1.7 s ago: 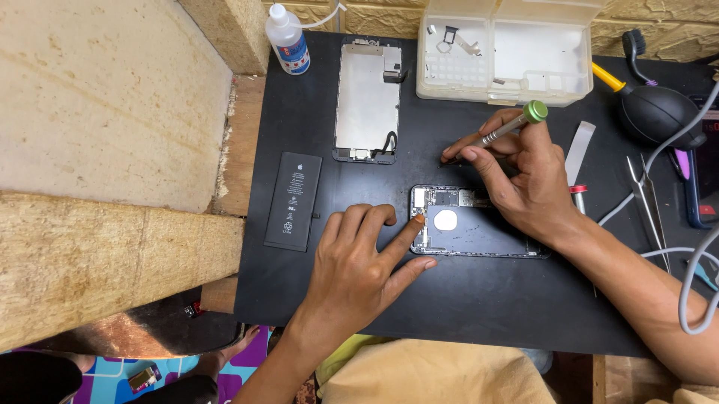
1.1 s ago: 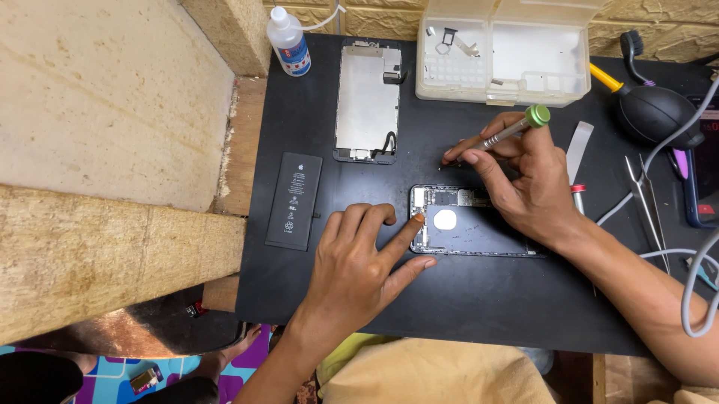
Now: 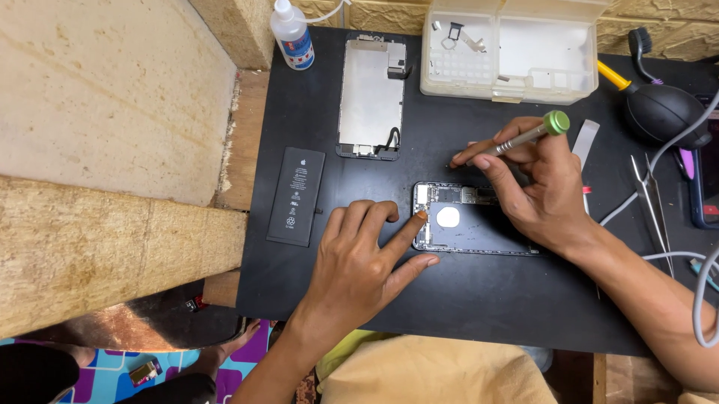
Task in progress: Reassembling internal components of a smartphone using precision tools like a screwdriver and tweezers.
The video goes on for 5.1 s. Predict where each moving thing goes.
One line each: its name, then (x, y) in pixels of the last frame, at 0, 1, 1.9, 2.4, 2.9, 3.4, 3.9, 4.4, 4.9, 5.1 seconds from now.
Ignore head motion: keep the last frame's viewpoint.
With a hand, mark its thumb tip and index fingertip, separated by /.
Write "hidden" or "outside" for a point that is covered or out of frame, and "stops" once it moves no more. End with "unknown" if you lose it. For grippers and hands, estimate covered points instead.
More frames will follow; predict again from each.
precision screwdriver with green cap: (512, 143) (485, 185) (530, 152) (528, 138) (499, 166) (491, 180) (493, 181) (507, 165) (517, 136) (504, 144)
right hand: (483, 158)/(502, 144) (453, 202)/(473, 181) (489, 165)/(520, 148) (485, 153)/(513, 124) (465, 189)/(496, 147) (457, 200)/(484, 168) (457, 203)/(484, 171) (472, 184)/(509, 154) (477, 151)/(501, 113) (471, 166)/(544, 106)

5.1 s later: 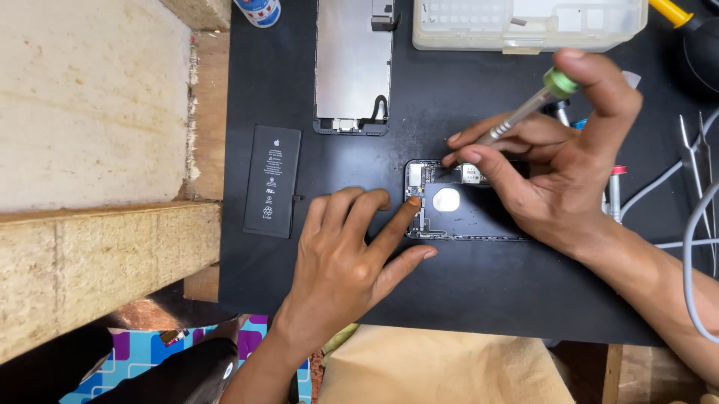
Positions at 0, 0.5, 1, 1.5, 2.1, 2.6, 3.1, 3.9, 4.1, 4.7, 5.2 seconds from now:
precision screwdriver with green cap: (511, 121) (526, 95) (511, 101) (508, 98) (475, 143) (474, 137) (473, 141) (443, 191) (445, 195) stops
right hand: (471, 147)/(566, 70) (496, 113)/(592, 43) (486, 118)/(568, 49) (483, 115)/(560, 46) (454, 168)/(509, 90) (451, 162)/(505, 87) (450, 164)/(504, 93) (438, 201)/(460, 172) (438, 202)/(464, 177) (440, 202)/(466, 174) (437, 199)/(465, 181)

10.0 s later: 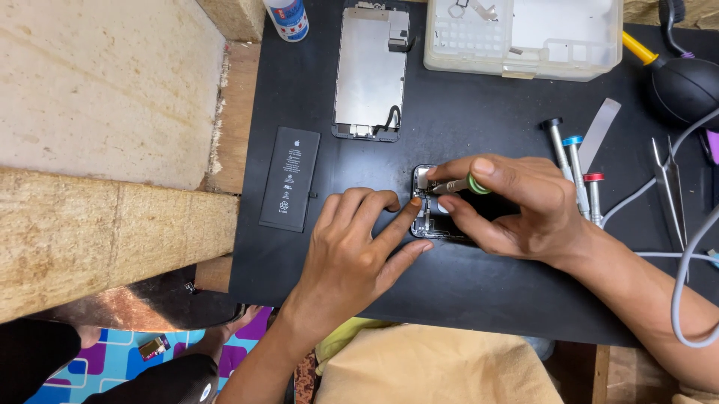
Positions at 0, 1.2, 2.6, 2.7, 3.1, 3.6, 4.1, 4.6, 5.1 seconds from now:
precision screwdriver with green cap: (457, 185) (467, 174) (486, 158) (496, 145) (472, 166) (474, 166) (515, 115) (589, 92) (586, 94)
right hand: (444, 197)/(477, 163) (447, 194)/(492, 150) (460, 183)/(527, 119) (468, 168)/(543, 105) (450, 185)/(500, 133) (453, 186)/(499, 136) (488, 134)/(566, 76) (559, 112)/(664, 36) (556, 113)/(657, 41)

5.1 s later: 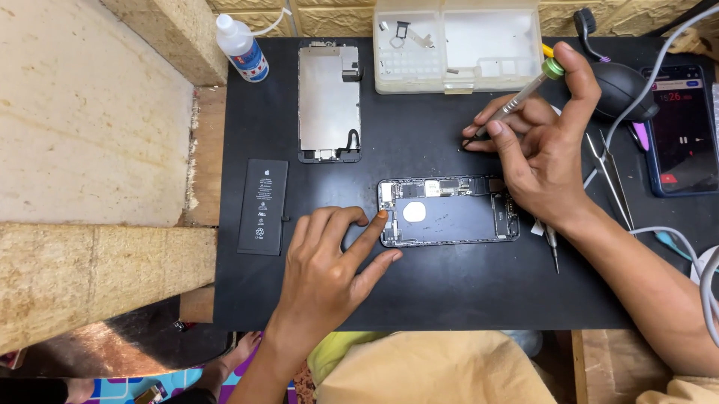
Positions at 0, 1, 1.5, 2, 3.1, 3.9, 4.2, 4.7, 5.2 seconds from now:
precision screwdriver with green cap: (512, 104) (535, 123) (522, 142) (520, 147) (518, 152) (511, 164) (511, 165) (513, 164) (529, 142)
right hand: (493, 122)/(557, 56) (507, 143)/(593, 76) (496, 161)/(565, 104) (496, 167)/(555, 112) (497, 169)/(556, 118) (490, 180)/(542, 141) (490, 177)/(542, 139) (492, 176)/(548, 138) (502, 157)/(572, 99)

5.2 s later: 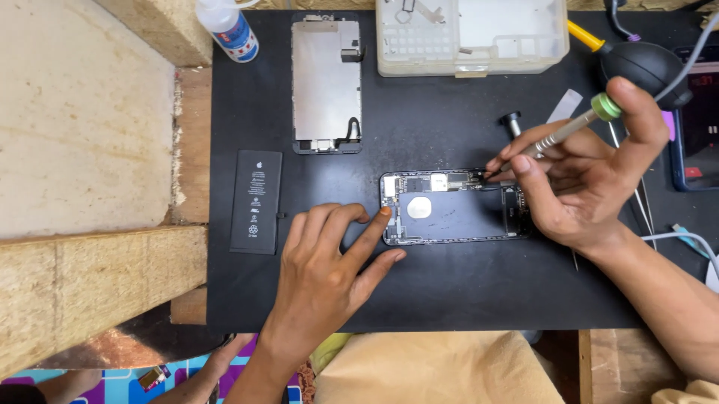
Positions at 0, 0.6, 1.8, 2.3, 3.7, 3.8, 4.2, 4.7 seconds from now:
precision screwdriver with green cap: (553, 138) (540, 118) (549, 117) (535, 112) (526, 110) (525, 109) (525, 114) (529, 115)
left hand: (402, 250)/(389, 213) (484, 265)/(463, 192) (496, 262)/(460, 183) (497, 272)/(464, 183) (493, 277)/(451, 186) (492, 280)/(451, 185) (479, 286)/(447, 190) (477, 278)/(444, 184)
right hand: (519, 153)/(611, 92) (509, 135)/(602, 70) (519, 129)/(617, 70) (507, 127)/(599, 63) (503, 127)/(575, 63) (504, 126)/(578, 63) (505, 129)/(580, 70) (508, 130)/(590, 67)

